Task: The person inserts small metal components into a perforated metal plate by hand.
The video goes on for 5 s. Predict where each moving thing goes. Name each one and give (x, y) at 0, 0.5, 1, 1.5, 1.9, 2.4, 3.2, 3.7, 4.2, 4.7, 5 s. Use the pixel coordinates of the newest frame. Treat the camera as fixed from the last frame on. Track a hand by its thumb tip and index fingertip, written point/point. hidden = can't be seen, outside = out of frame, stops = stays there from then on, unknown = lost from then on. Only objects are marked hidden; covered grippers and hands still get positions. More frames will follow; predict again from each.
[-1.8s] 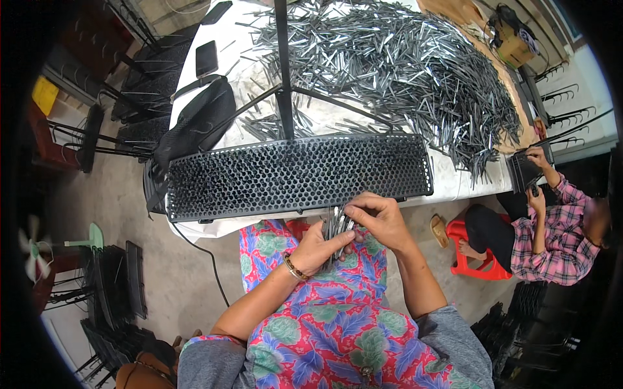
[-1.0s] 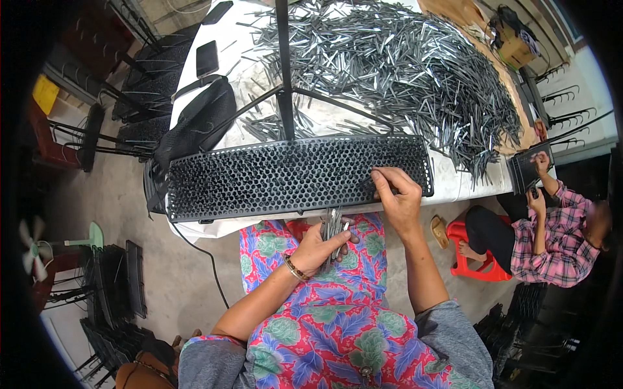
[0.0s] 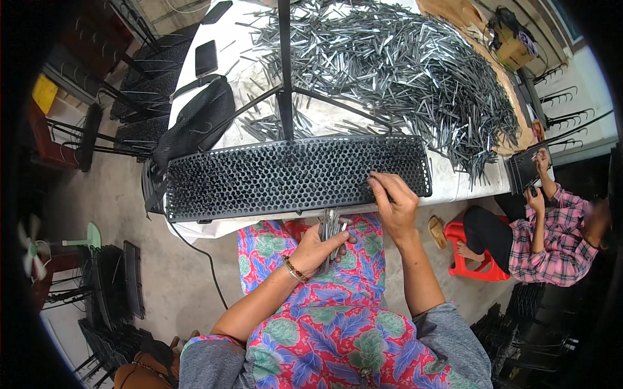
bundle of thin metal strips: (331, 233) (330, 234) (327, 233) (321, 234) (315, 234) stops
pinch of thin metal strips: hidden hidden hidden (341, 216) (322, 189) (314, 197) (313, 200) hidden hidden hidden hidden
left hand: (347, 233)/(349, 225) (346, 233)/(348, 223) (344, 234)/(346, 226) (338, 234)/(342, 226) (331, 234)/(334, 225) (329, 234)/(333, 225) (329, 233)/(333, 224) (331, 234)/(333, 227) stops
right hand: (374, 181)/(375, 174) (368, 187)/(369, 178) (362, 193)/(365, 183) (349, 202)/(347, 202) (334, 179)/(334, 175) (320, 190)/(321, 184) (321, 191)/(321, 186) (318, 196)/(318, 189) (317, 201)/(315, 193) (319, 196)/(319, 188) (321, 197)/(322, 188)

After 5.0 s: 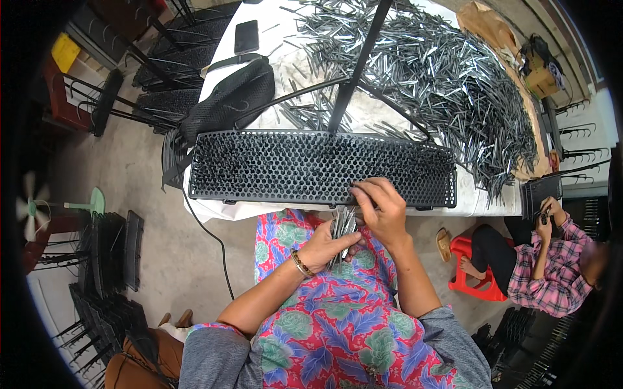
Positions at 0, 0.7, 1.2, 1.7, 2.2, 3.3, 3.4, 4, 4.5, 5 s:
bundle of thin metal strips: (342, 230) (347, 230) (345, 231) (344, 230) (349, 229) (354, 233) (354, 233) (353, 233) (351, 232) (356, 235)
left hand: (359, 233)/(361, 229) (365, 234)/(368, 224) (360, 233)/(364, 222) (360, 232)/(363, 224) (366, 232)/(371, 219) (370, 238)/(373, 225) (370, 237)/(373, 226) (368, 238)/(372, 227) (366, 237)/(368, 224) (371, 242)/(376, 227)
right hand: (357, 193)/(359, 184) (371, 183)/(371, 177) (364, 191)/(365, 180) (363, 200)/(365, 190) (378, 184)/(379, 177) (393, 185)/(392, 182) (394, 181)/(393, 178) (390, 180)/(388, 177) (375, 193)/(376, 184) (373, 211)/(371, 208)

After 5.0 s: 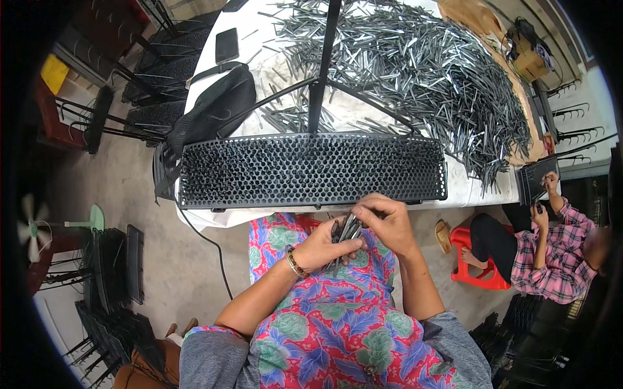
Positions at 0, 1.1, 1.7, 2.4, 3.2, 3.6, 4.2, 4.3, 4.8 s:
bundle of thin metal strips: (345, 234) (336, 232) (327, 235) (316, 233) (327, 236) (325, 234) (326, 235) (325, 235) (318, 238)
pinch of thin metal strips: hidden hidden (337, 197) (331, 194) (340, 192) (334, 194) (331, 195) (322, 202) hidden
left hand: (360, 241)/(364, 225) (353, 237)/(356, 229) (342, 237)/(347, 226) (332, 233)/(336, 223) (343, 239)/(346, 230) (342, 236)/(345, 229) (341, 237)/(344, 233) (339, 238)/(343, 236) (332, 238)/(338, 234)
right hand: (359, 209)/(357, 206) (356, 206)/(357, 196) (351, 182)/(350, 181) (351, 184)/(351, 179) (365, 185)/(367, 182) (352, 191)/(352, 185) (350, 198)/(350, 188) (341, 204)/(339, 192) (332, 205)/(329, 194)

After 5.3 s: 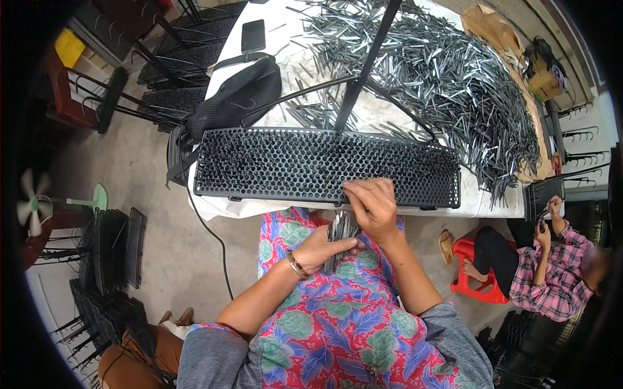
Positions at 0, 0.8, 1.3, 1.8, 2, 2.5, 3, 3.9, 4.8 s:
bundle of thin metal strips: (339, 233) (334, 227) (331, 227) (337, 230) (339, 235) (341, 234) (350, 236) (362, 229) (360, 232)
left hand: (354, 238)/(359, 235) (351, 229)/(353, 222) (350, 224)/(353, 215) (354, 227)/(357, 225) (355, 236)/(359, 234) (358, 237)/(360, 234) (368, 239)/(372, 236) (377, 229)/(380, 227) (374, 233)/(379, 230)
right hand: (351, 192)/(350, 184) (355, 218)/(355, 210) (361, 209)/(357, 205) (370, 183)/(369, 179) (368, 186)/(367, 181) (359, 197)/(359, 187) (363, 214)/(361, 211) (413, 184)/(409, 186) (405, 188)/(408, 184)

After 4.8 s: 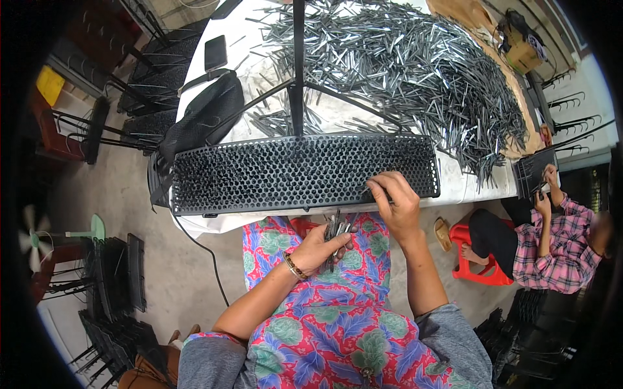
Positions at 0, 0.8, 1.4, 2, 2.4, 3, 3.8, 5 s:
left hand: (349, 234)/(355, 230) (348, 232)/(355, 227) (346, 232)/(353, 228) (345, 230)/(352, 224) (347, 231)/(354, 225) (348, 232)/(354, 228) (355, 246)/(359, 245) (356, 234)/(361, 236)
right hand: (373, 185)/(375, 180) (377, 183)/(378, 177) (349, 188)/(351, 181) (356, 206)/(354, 203) (361, 183)/(363, 177) (351, 195)/(353, 186) (370, 185)/(370, 179) (389, 187)/(387, 183)

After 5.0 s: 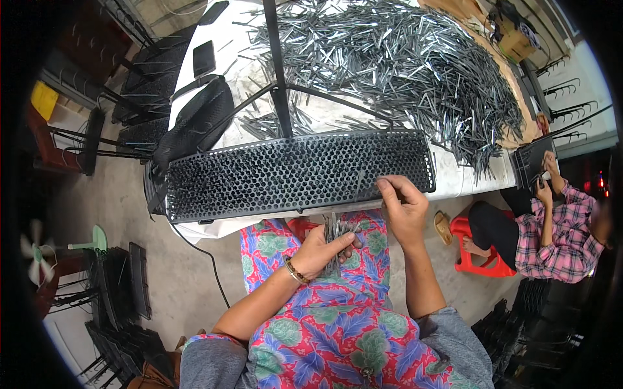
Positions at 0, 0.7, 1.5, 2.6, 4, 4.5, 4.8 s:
bundle of thin metal strips: (335, 237) (334, 236) (331, 258) (346, 227) (349, 224) stops
shiny thin metal strip: hidden hidden hidden hidden (375, 177) (377, 179) (386, 183)
left hand: (352, 233)/(357, 236) (349, 230)/(352, 232) (342, 267)/(344, 264) (361, 222)/(366, 219) (364, 223)/(369, 217) (368, 230)/(371, 223) (367, 229)/(371, 224)
right hand: (382, 184)/(381, 181) (399, 174)/(399, 172) (373, 188)/(380, 179) (397, 172)/(399, 167) (390, 168)/(390, 163) (405, 164)/(407, 160) (394, 167)/(396, 162)

